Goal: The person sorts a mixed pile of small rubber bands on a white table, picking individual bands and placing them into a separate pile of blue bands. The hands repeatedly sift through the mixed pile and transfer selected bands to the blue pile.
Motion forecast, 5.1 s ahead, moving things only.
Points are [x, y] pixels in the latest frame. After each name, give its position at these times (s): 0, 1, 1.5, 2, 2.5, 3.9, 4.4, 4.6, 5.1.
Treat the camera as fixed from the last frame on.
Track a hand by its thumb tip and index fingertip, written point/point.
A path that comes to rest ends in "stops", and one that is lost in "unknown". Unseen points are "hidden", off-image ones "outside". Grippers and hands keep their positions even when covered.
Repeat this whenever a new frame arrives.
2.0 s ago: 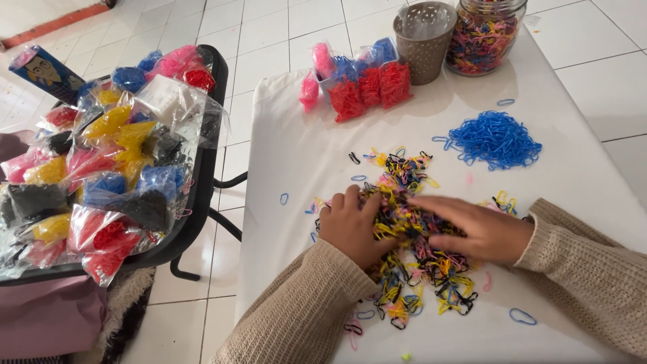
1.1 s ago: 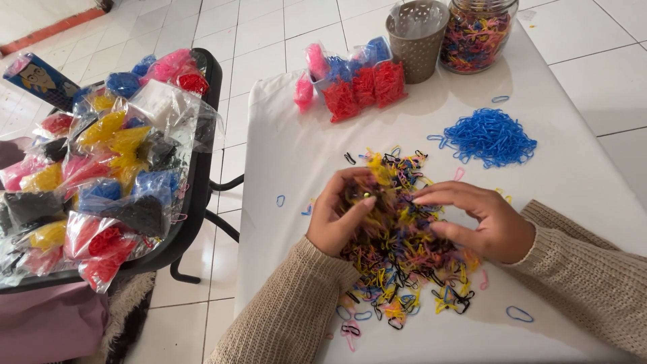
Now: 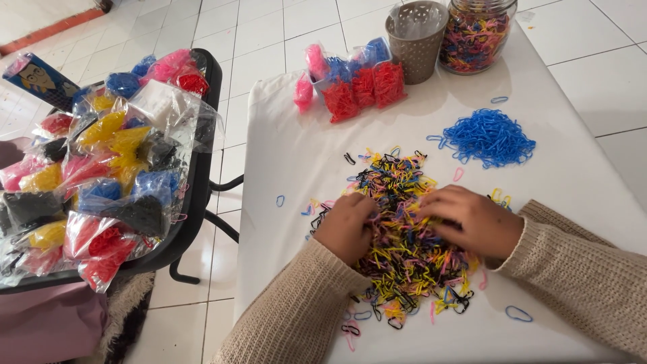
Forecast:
left hand: [368, 228]/[374, 217] [353, 208]/[366, 201] [390, 223]/[386, 208] [380, 208]/[376, 206] [378, 202]/[378, 201] [429, 258]/[414, 239] [409, 242]/[424, 234] [408, 242]/[421, 235] [421, 234]/[421, 216]
right hand: [431, 224]/[417, 214] [434, 205]/[420, 192] [417, 247]/[411, 235] [430, 210]/[419, 201] [431, 200]/[421, 195] [442, 195]/[433, 191] [458, 208]/[452, 202] [442, 220]/[445, 211] [423, 228]/[419, 227]

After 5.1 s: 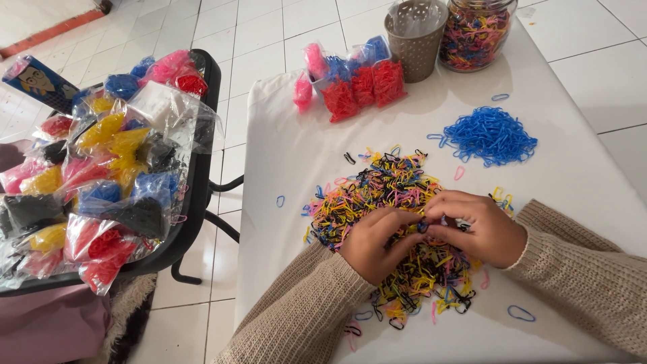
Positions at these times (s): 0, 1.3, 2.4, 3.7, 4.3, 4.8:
small bunch of blue rubber bands: [423, 226] [426, 210] [434, 202] hidden hidden hidden
left hand: [423, 232]/[423, 215] [418, 231]/[414, 226] [402, 219]/[403, 217] [369, 272]/[348, 202] [376, 221]/[379, 202] [398, 242]/[396, 193]
right hand: [425, 227]/[421, 226] [431, 212]/[425, 210] [442, 199]/[436, 196] [428, 260]/[416, 244] [426, 230]/[410, 210] [430, 218]/[419, 209]

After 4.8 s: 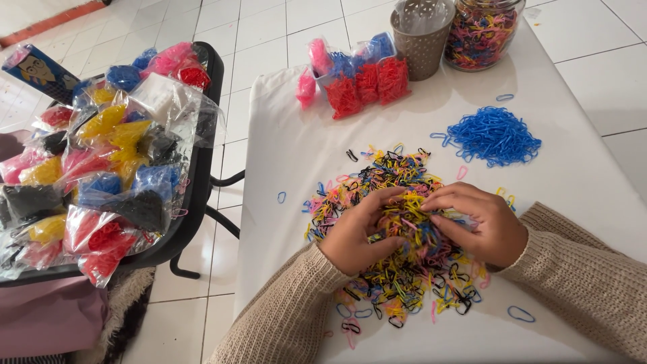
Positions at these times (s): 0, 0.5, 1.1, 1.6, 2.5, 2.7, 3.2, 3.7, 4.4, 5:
small bunch of blue rubber bands: hidden hidden [415, 231] [416, 231] [432, 212] [434, 210] [422, 229] [430, 212] [432, 207] [439, 194]
left hand: [401, 241]/[400, 191] [388, 225]/[401, 204] [423, 245]/[405, 228] [412, 234]/[410, 231] [410, 225]/[404, 219] [412, 228]/[404, 218] [419, 237]/[409, 227] [418, 233]/[410, 220] [419, 231]/[414, 219] [417, 236]/[411, 230]
right hand: [434, 218]/[423, 209] [442, 232]/[428, 228] [424, 230]/[420, 228] [424, 230]/[418, 222] [437, 221]/[428, 215] [438, 219]/[433, 212] [426, 232]/[420, 226] [444, 218]/[435, 213] [436, 215]/[433, 206] [443, 201]/[443, 198]

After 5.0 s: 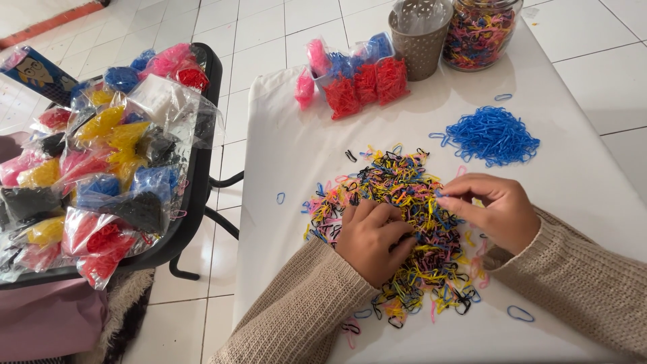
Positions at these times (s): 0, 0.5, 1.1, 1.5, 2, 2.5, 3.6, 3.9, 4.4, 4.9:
small bunch of blue rubber bands: [439, 194] [430, 206] [425, 216] [440, 234] [432, 219] [431, 218] hidden hidden hidden hidden
left hand: [417, 236]/[411, 231] [423, 235]/[419, 227] [413, 227]/[410, 227] [389, 229]/[400, 218] [428, 239]/[421, 223] [423, 233]/[416, 227] [404, 245]/[399, 221] [379, 223]/[386, 208] [385, 224]/[398, 207] [420, 260]/[424, 262]
right hand: [442, 202]/[442, 198] [434, 212]/[433, 208] [432, 223]/[430, 218] [447, 240]/[446, 236] [441, 227]/[436, 222] [439, 227]/[432, 222] [450, 204]/[441, 186] [437, 225]/[431, 217] [441, 211]/[425, 194] [437, 215]/[426, 202]

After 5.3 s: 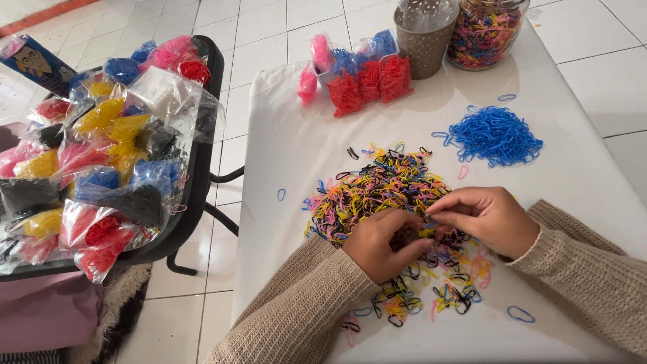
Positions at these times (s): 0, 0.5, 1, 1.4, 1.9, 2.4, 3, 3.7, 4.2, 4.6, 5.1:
small bunch of blue rubber bands: [429, 219] [425, 227] [423, 226] [425, 227] [427, 229] [427, 221] [423, 225] [420, 230] [437, 198] [428, 215] [427, 216]
left hand: [427, 243]/[419, 225] [424, 235]/[419, 231] [421, 232]/[418, 229] [419, 233]/[430, 231] [421, 230]/[422, 230] [425, 231]/[421, 229] [425, 241]/[422, 238] [419, 232]/[420, 229] [434, 251]/[436, 250] [424, 242]/[420, 241] [419, 231]/[418, 222]
right hand: [437, 218]/[429, 214] [434, 227]/[424, 217] [432, 229]/[422, 219] [432, 229]/[429, 227] [436, 216]/[427, 209] [438, 226]/[434, 218] [440, 222]/[428, 225] [429, 227]/[421, 224] [442, 204]/[439, 197] [437, 220]/[431, 212] [444, 220]/[435, 219]

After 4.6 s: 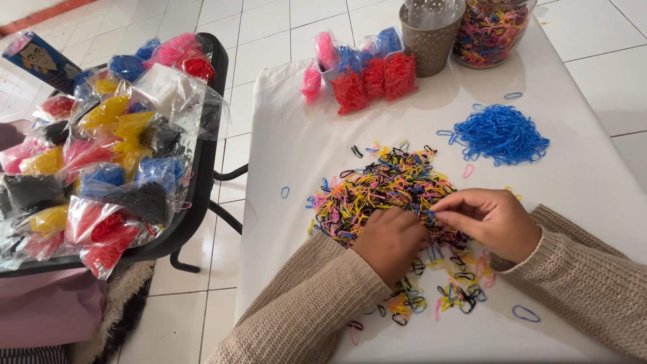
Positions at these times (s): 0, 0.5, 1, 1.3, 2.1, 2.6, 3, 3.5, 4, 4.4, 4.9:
pile of mixed-color rubber bands: [394, 213] [394, 215] [394, 215] [394, 215] [394, 215] [394, 215] [394, 215] [394, 216] [398, 219] [398, 222] [400, 226]
left hand: [427, 241]/[422, 239] [422, 229]/[421, 220] [418, 229]/[412, 210] [419, 228]/[412, 213] [419, 224]/[412, 214] [420, 226]/[413, 215] [420, 229]/[422, 224] [423, 255]/[417, 226] [392, 233]/[375, 190] [374, 220]/[377, 186] [402, 224]/[401, 190]
right hand: [440, 218]/[434, 211] [447, 218]/[438, 217] [438, 223]/[428, 216] [434, 233]/[426, 219] [436, 218]/[433, 214] [436, 222]/[432, 221] [501, 140]/[500, 120] [473, 170]/[466, 163] [448, 205]/[444, 201] [442, 220]/[427, 217] [443, 202]/[432, 189]

